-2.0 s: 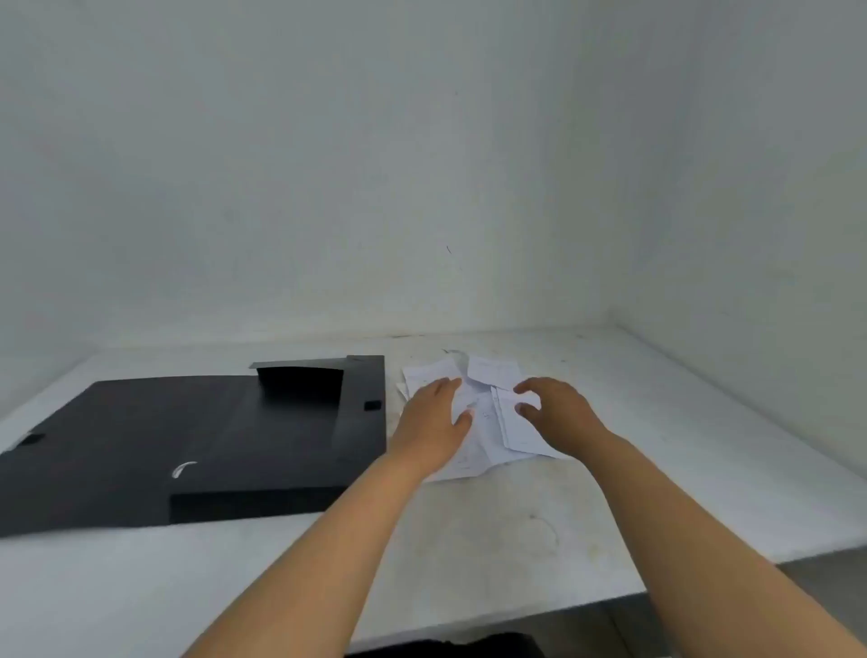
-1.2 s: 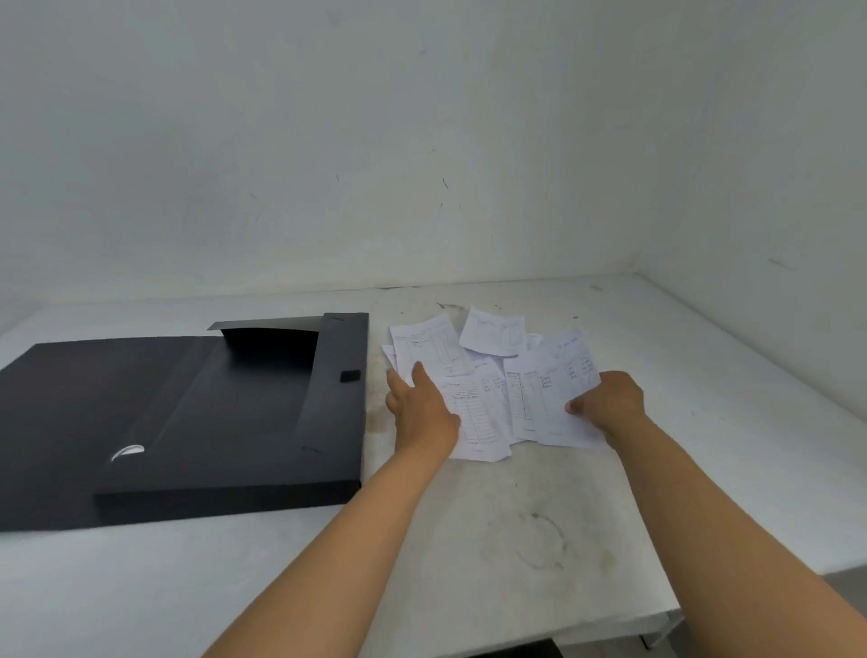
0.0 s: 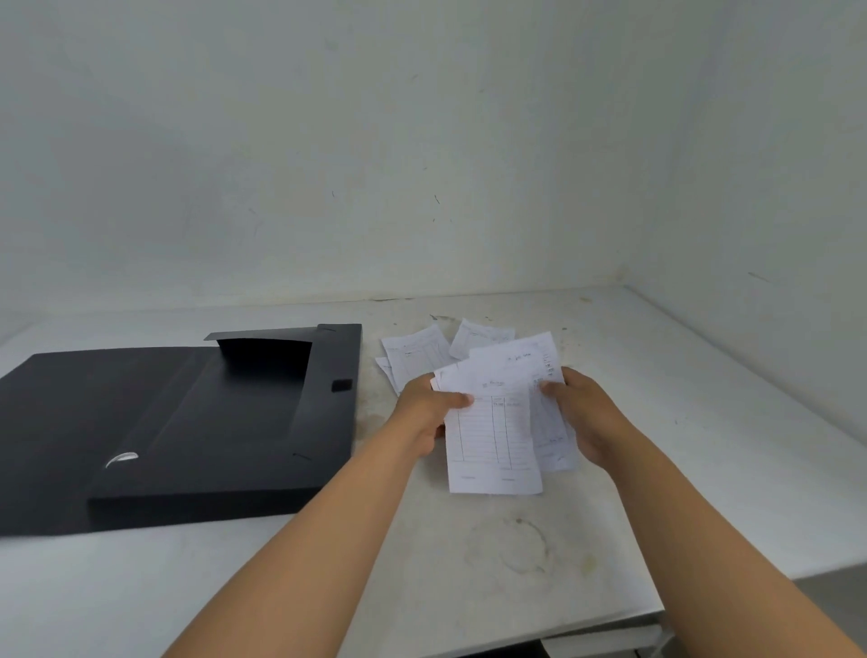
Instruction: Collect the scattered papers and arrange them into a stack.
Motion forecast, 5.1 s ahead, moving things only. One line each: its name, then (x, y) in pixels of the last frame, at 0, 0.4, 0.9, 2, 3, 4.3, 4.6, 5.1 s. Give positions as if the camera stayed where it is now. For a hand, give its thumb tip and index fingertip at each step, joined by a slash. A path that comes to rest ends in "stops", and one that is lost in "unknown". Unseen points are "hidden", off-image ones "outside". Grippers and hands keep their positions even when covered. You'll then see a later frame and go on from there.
white paper forms: (501, 414) (522, 379) (535, 346) (520, 336) (510, 330) (534, 356) (531, 353) (537, 338)
left hand: (474, 403)/(469, 382) (499, 356)/(488, 338) (427, 350)/(398, 343) (403, 314)/(397, 294) (472, 327)/(465, 291) (472, 363)/(466, 345) (467, 351)/(468, 333) (487, 326)/(486, 321)
right hand: (541, 381)/(528, 377) (537, 378)/(541, 354) (546, 352)/(554, 337) (536, 348)/(535, 329) (526, 346)/(527, 328) (568, 357)/(582, 342) (575, 358)/(606, 326) (576, 361)/(609, 338)

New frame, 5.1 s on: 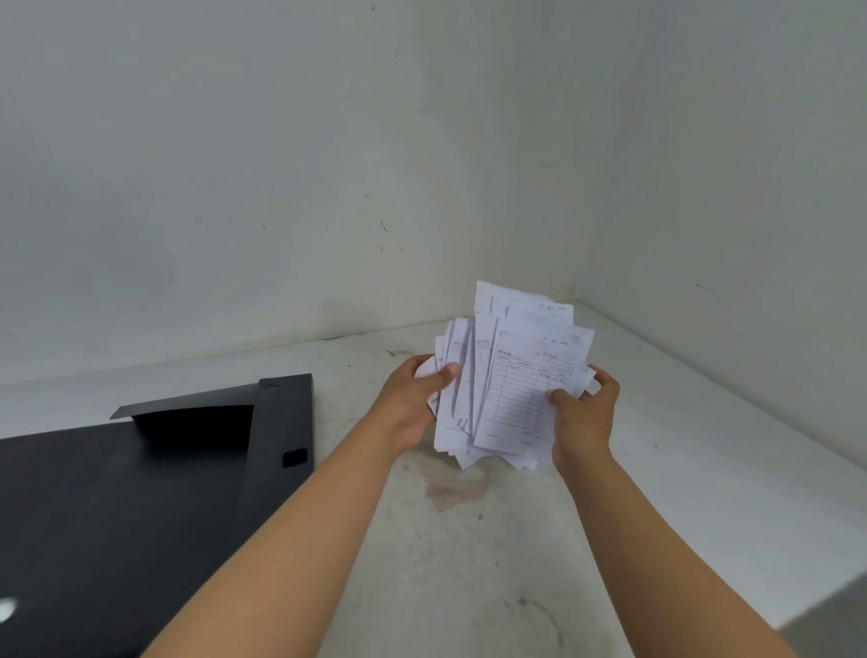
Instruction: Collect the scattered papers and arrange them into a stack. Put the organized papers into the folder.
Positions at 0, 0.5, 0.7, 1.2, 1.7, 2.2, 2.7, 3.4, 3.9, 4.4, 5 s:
white paper forms: (512, 377) (506, 397) (482, 404) (437, 456) (435, 476) (449, 467) (444, 449) (443, 442) (442, 448) (445, 439) (228, 447)
left hand: (457, 370)/(454, 362) (456, 395)/(457, 372) (424, 399)/(413, 364) (414, 404)/(363, 380) (429, 382)/(416, 361) (439, 473)/(375, 438) (422, 482)/(370, 422) (418, 464)/(386, 412) (400, 457)/(410, 442) (398, 474)/(406, 450) (175, 491)/(196, 439)
right hand: (554, 396)/(583, 368) (533, 425)/(591, 377) (506, 424)/(573, 361) (477, 463)/(538, 374) (467, 449)/(453, 404) (477, 478)/(509, 428) (475, 479)/(492, 421) (466, 477)/(487, 409) (486, 470)/(467, 467) (482, 483)/(472, 472) (282, 464)/(301, 420)

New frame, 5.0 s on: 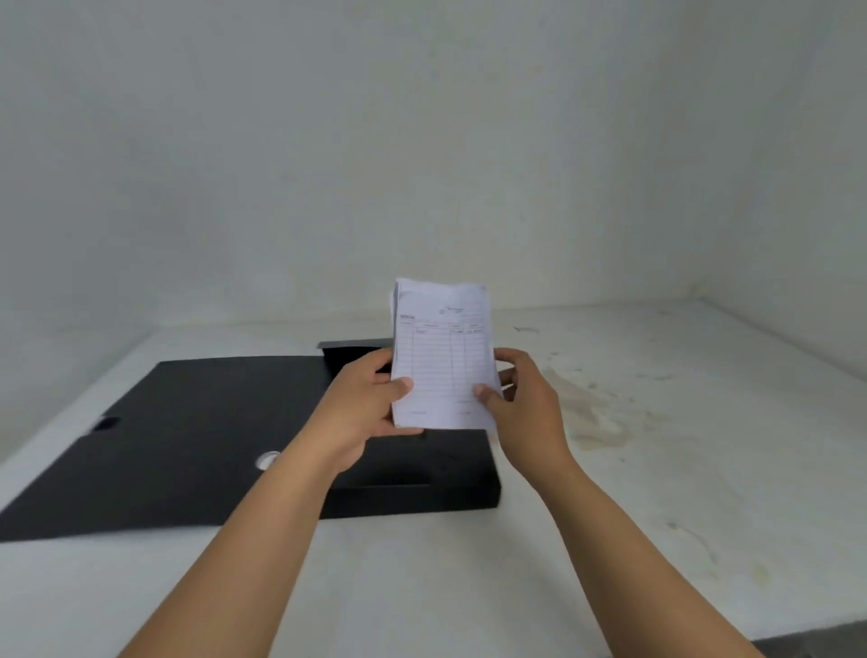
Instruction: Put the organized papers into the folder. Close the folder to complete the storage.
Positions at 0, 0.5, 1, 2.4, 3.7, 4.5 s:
white paper forms: (444, 355) (352, 384) (407, 412) (408, 413) (408, 413) hidden
black box folder: (291, 431) (291, 431) (291, 431) (316, 424) (376, 410) (401, 409)
left hand: (412, 379)/(420, 348) (318, 403)/(334, 384) (396, 430)/(398, 421) (269, 436)/(262, 427) (257, 433)/(262, 394) (362, 490)/(356, 453)
right hand: (477, 376)/(489, 347) (440, 413)/(440, 399) (447, 407)/(445, 395) (413, 426)/(426, 398) (427, 482)/(424, 435) (473, 423)/(474, 395)

